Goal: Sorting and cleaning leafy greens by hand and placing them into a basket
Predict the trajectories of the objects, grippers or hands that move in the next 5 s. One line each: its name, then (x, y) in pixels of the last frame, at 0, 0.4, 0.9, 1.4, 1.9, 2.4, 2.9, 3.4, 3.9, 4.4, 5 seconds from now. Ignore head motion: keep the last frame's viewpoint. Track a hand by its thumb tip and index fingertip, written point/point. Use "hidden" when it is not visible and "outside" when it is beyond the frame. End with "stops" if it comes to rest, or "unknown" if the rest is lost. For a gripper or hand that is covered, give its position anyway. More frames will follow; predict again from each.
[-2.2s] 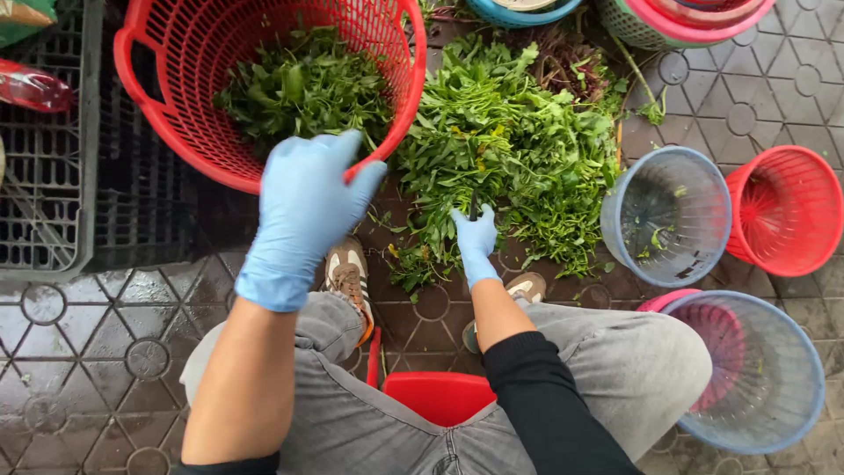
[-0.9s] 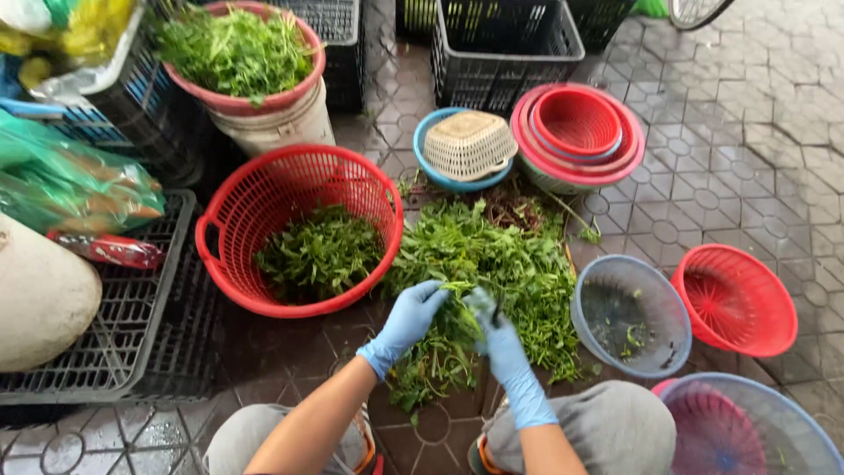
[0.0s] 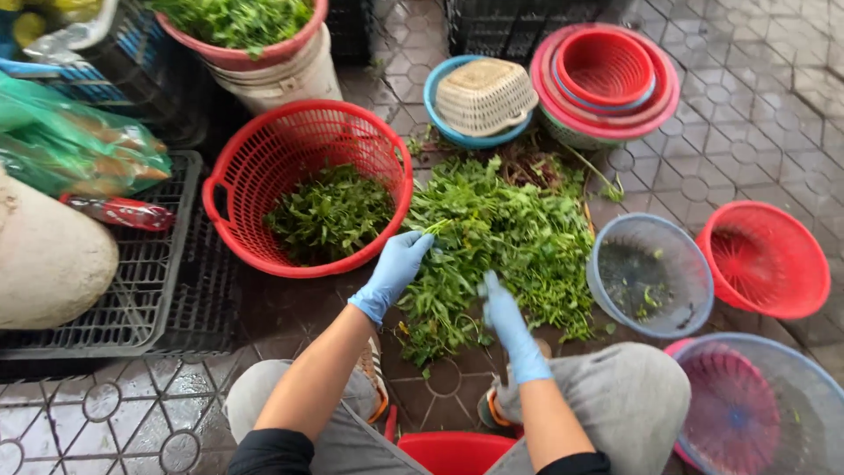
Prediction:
knife with wooden handle: hidden hidden hidden (495, 282) (496, 296) (497, 309) (497, 322) (488, 349) (503, 333) (489, 324) hidden
leafy green sprig: (433, 251) (455, 287) (456, 311) (455, 310) (391, 256) hidden hidden hidden hidden hidden hidden
leafy green sprig: hidden hidden hidden hidden hidden (436, 330) (457, 299) (446, 281) (448, 300) (446, 303) (437, 312)
left hand: (434, 240)/(436, 244) (454, 276)/(454, 283) (458, 294)/(456, 300) (463, 288)/(462, 293) (399, 240)/(391, 240) (368, 216)/(346, 211) (430, 266)/(419, 282) (458, 270)/(457, 265) (470, 281)/(467, 275) (475, 279)/(469, 280) (428, 297)/(430, 300)
right hand: (487, 273)/(476, 294) (458, 282)/(465, 253) (493, 257)/(488, 267) (463, 281)/(467, 274) (506, 264)/(531, 252) (442, 333)/(451, 333) (485, 296)/(475, 305) (452, 319)/(450, 326) (477, 274)/(477, 258) (477, 272)/(476, 262) (443, 301)/(447, 272)

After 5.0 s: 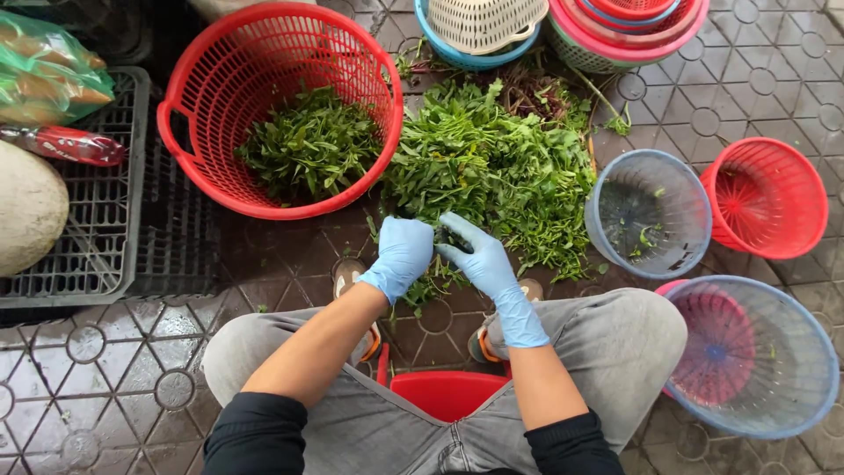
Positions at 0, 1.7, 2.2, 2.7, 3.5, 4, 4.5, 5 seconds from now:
knife with wooden handle: hidden hidden hidden hidden (455, 255) (458, 237) (501, 237) (493, 257)
leafy green sprig: hidden hidden hidden hidden hidden (419, 237) (454, 221) (463, 252)
left hand: (419, 240)/(422, 244) (427, 197)/(415, 190) (440, 201)/(440, 202) (458, 217)/(457, 217) (362, 158)/(344, 137) (345, 150)/(330, 126) (441, 225)/(437, 217) (469, 246)/(468, 247)

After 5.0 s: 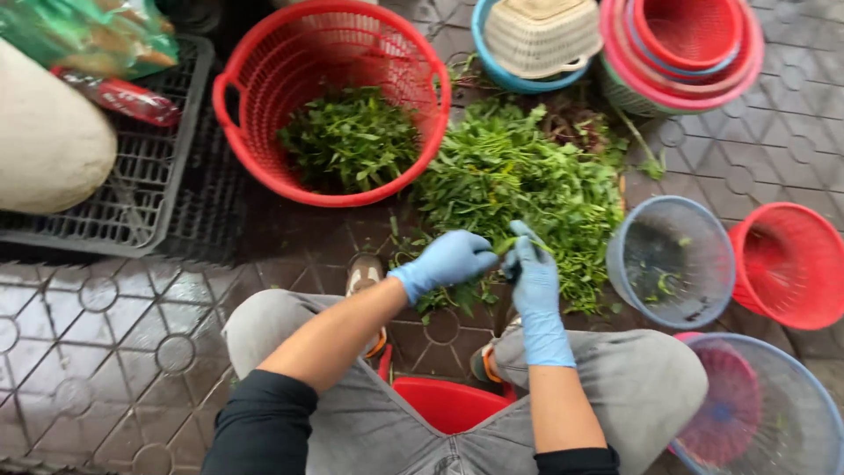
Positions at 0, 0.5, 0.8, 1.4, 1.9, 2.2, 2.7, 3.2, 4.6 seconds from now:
knife with wooden handle: (514, 274) (486, 305) (500, 279) (510, 254) (523, 283) (500, 289) (515, 276) (456, 273) (504, 288)
leafy green sprig: (485, 264) (356, 110) hidden hidden hidden hidden hidden hidden hidden
leafy green sprig: hidden hidden (487, 250) (467, 220) (472, 219) (479, 237) (379, 175) hidden hidden
leafy green sprig: hidden hidden hidden hidden hidden hidden hidden (437, 259) (472, 230)
left hand: (493, 259)/(491, 260) (380, 138)/(343, 96) (410, 189)/(399, 152) (428, 207)/(425, 181) (460, 226)/(454, 224) (470, 245)/(465, 242) (412, 189)/(419, 189) (415, 184)/(403, 155) (465, 227)/(461, 238)
right hand: (520, 236)/(518, 224) (493, 273)/(494, 265) (501, 257)/(507, 253) (497, 236)/(501, 237) (553, 227)/(517, 224) (509, 230)/(503, 249) (555, 239)/(532, 251) (441, 262)/(446, 262) (510, 236)/(494, 227)

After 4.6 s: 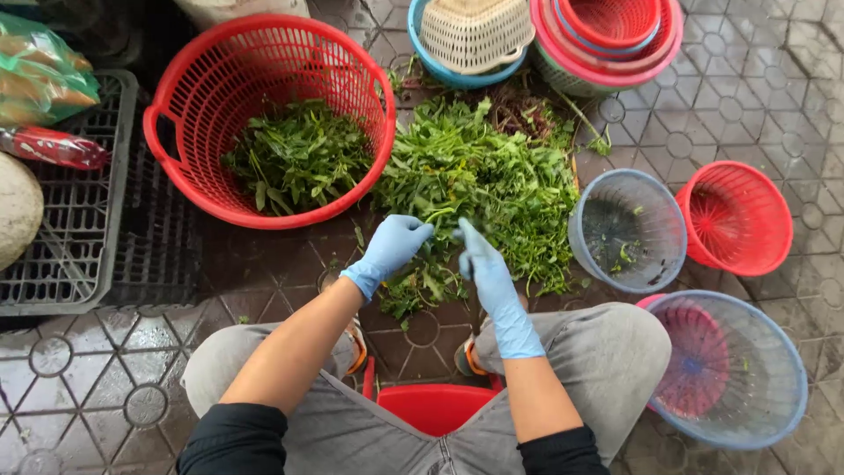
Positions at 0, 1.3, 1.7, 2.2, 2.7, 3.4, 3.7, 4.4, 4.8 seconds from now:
knife with wooden handle: (476, 284) (420, 276) (472, 274) (446, 294) (467, 254) (485, 256) (482, 273) (469, 288) (480, 296)
thin green sprig: hidden (380, 254) (434, 258) (437, 265) hidden hidden hidden hidden hidden
leafy green sprig: hidden hidden hidden hidden (463, 216) (458, 223) (459, 236) (459, 247) (350, 156)
left hand: (431, 229)/(429, 240) (312, 152)/(300, 143) (416, 238)/(419, 239) (420, 261)/(419, 266) (308, 163)/(271, 154) (447, 243)/(437, 224) (447, 239)/(443, 233) (455, 253)/(449, 257) (342, 188)/(316, 176)
right hand: (474, 232)/(458, 225) (399, 268)/(404, 272) (448, 259)/(439, 251) (448, 234)/(444, 238) (476, 209)/(474, 215) (478, 216)/(481, 217) (480, 227)/(481, 232) (472, 233)/(466, 228) (496, 257)/(491, 263)

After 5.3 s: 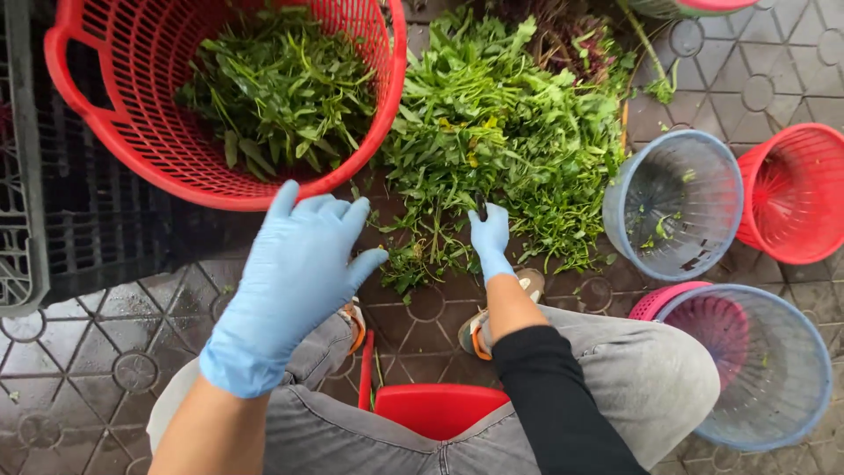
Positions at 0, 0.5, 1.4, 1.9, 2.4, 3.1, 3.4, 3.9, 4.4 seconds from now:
knife with wooden handle: (484, 219) (523, 259) (494, 272) (492, 260) (494, 259) (454, 257) (438, 257) (486, 265) (460, 295)
leafy green sprig: (462, 205) (455, 214) (476, 244) (444, 209) hidden hidden hidden hidden hidden
thin green sprig: hidden hidden hidden hidden hidden hidden (419, 221) (438, 237) (449, 241)
left hand: (381, 256)/(358, 218) (436, 238)/(426, 193) (462, 249)/(460, 255) (406, 220)/(401, 230) (431, 234)/(429, 229) (364, 243)/(320, 250) (386, 256)/(363, 214) (438, 233)/(434, 226) (445, 233)/(449, 227)
right hand: (472, 208)/(476, 215) (490, 213)/(491, 210) (504, 220)/(510, 208) (541, 214)/(532, 217) (465, 219)/(472, 211) (454, 223)/(453, 227) (432, 209)/(435, 208) (446, 239)/(447, 230) (463, 223)/(457, 206)

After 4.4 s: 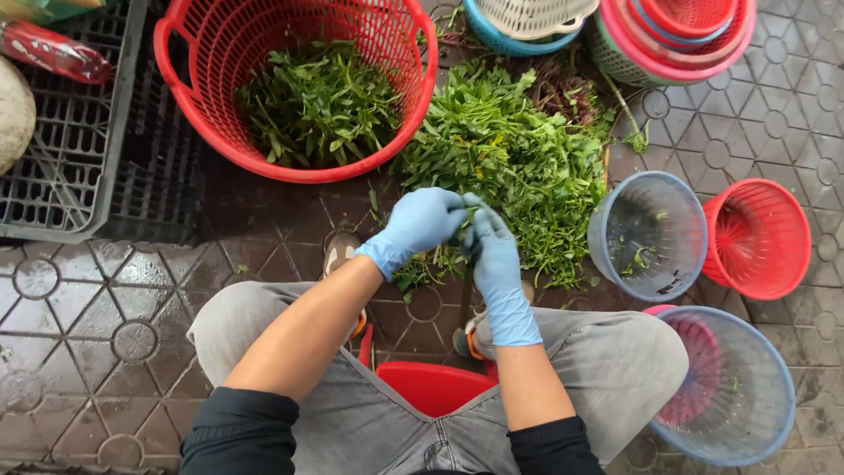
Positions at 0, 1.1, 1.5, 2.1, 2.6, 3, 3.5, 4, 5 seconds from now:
knife with wooden handle: (470, 270) (495, 254) (485, 265) (474, 283) (469, 229) (489, 238) (539, 252) (508, 273) (483, 267)
thin green sprig: hidden (458, 221) (463, 218) (389, 118) hidden hidden hidden hidden hidden
thick-stemmed green sprig: hidden hidden hidden hidden (470, 182) (454, 181) (500, 214) (460, 202) (355, 62)
left hand: (462, 213)/(465, 212) (455, 217)/(450, 196) (456, 213)/(450, 222) (385, 141)/(363, 83) (410, 190)/(403, 157) (417, 184)/(409, 159) (495, 218)/(493, 208) (459, 211)/(458, 209) (397, 150)/(367, 94)
right hand: (478, 205)/(473, 194) (477, 220)/(472, 223) (499, 211)/(470, 217) (507, 240)/(499, 241) (486, 181)/(488, 186) (497, 183)/(496, 192) (562, 186)/(557, 204) (553, 210)/(505, 208) (499, 217)/(500, 217)

